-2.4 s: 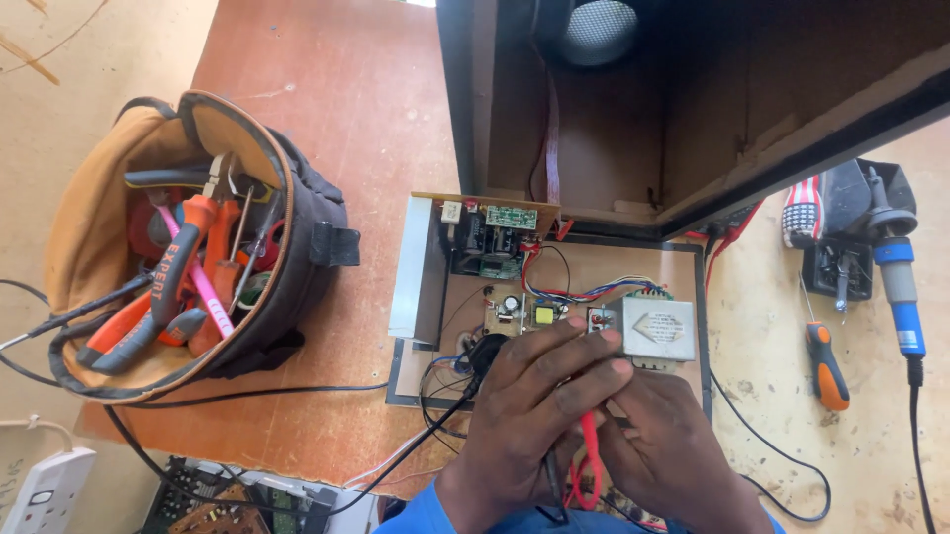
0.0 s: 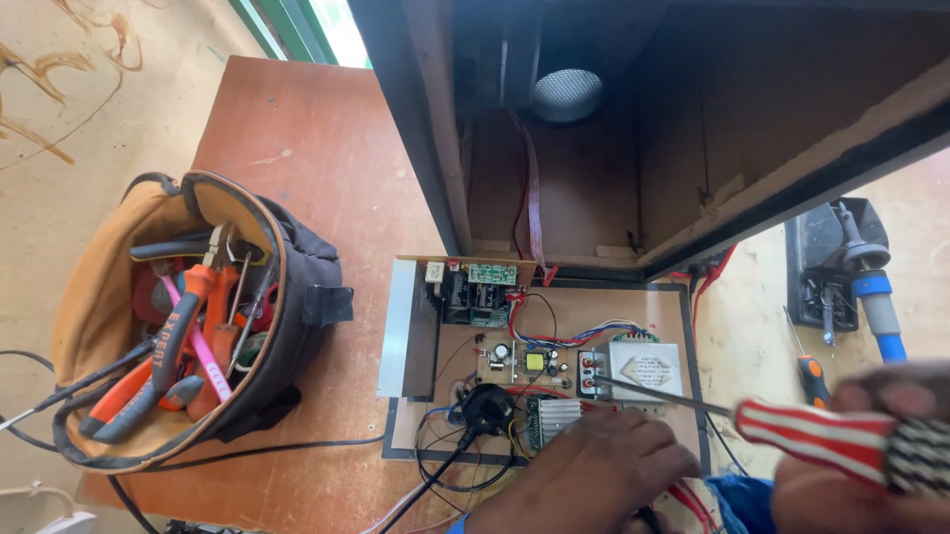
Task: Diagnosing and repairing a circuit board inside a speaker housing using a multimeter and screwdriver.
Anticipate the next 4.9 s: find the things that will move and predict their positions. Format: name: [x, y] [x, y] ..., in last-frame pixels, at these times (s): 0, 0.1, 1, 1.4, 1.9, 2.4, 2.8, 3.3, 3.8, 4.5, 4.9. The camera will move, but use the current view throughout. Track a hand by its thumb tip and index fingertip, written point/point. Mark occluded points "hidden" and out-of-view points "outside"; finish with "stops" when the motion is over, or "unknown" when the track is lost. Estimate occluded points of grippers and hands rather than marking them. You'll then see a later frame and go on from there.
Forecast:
screwdriver with American flag handle: [839, 441] [762, 390] [684, 293] [688, 291] [714, 303] [649, 305] [605, 321] [572, 348] [465, 359] [436, 362] [366, 382]
red multimeter probe: [681, 494] [676, 471] [658, 433] stops
black multimeter probe: [650, 518] [643, 509] [625, 495] stops
left hand: [665, 518]/[685, 479] [625, 519]/[664, 462] [561, 392]/[549, 357] [571, 395]/[552, 345] [579, 376]/[547, 342] [556, 409]/[499, 356] [544, 420]/[478, 365] [530, 434]/[511, 385] [520, 447]/[503, 398] [487, 430]/[471, 396] [460, 406]/[481, 382]
right hand: [928, 418]/[915, 430] [847, 406]/[838, 342] [687, 310]/[726, 256] [699, 308]/[746, 248] [747, 337]/[770, 256] [692, 332]/[706, 256] [663, 363]/[671, 270] [640, 415]/[640, 293] [534, 406]/[551, 307] [507, 411]/[515, 321] [477, 400]/[442, 390]

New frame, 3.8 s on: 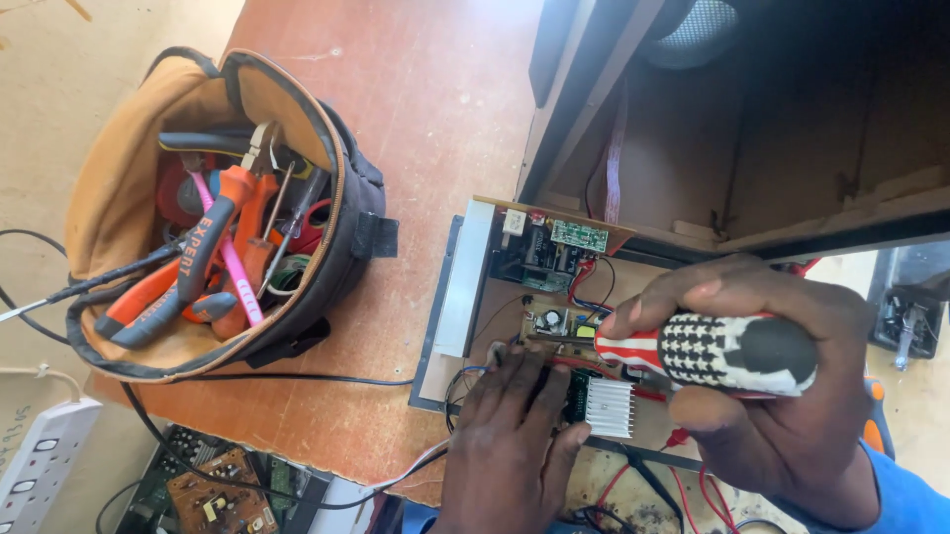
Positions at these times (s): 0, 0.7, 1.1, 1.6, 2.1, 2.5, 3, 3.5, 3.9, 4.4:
screwdriver with American flag handle: [671, 350] [642, 352] [630, 381] [671, 406] [698, 402] [672, 413] [674, 413] [654, 386] [614, 353] [743, 342]
left hand: [582, 425]/[565, 368] [555, 403]/[534, 360] [527, 372]/[553, 349] [523, 371]/[551, 378] [529, 364]/[554, 353] [531, 358]/[519, 374] [536, 359]/[522, 373] [530, 364]/[519, 379] [523, 362]/[522, 371] [535, 359]/[540, 323]
right hand: [697, 410]/[720, 289] [652, 409]/[661, 298] [713, 417]/[574, 370] [746, 447]/[628, 346] [764, 402]/[645, 365] [773, 456]/[602, 382] [809, 493]/[564, 357] [611, 496]/[563, 355] [531, 429]/[549, 350] [646, 362]/[659, 332]

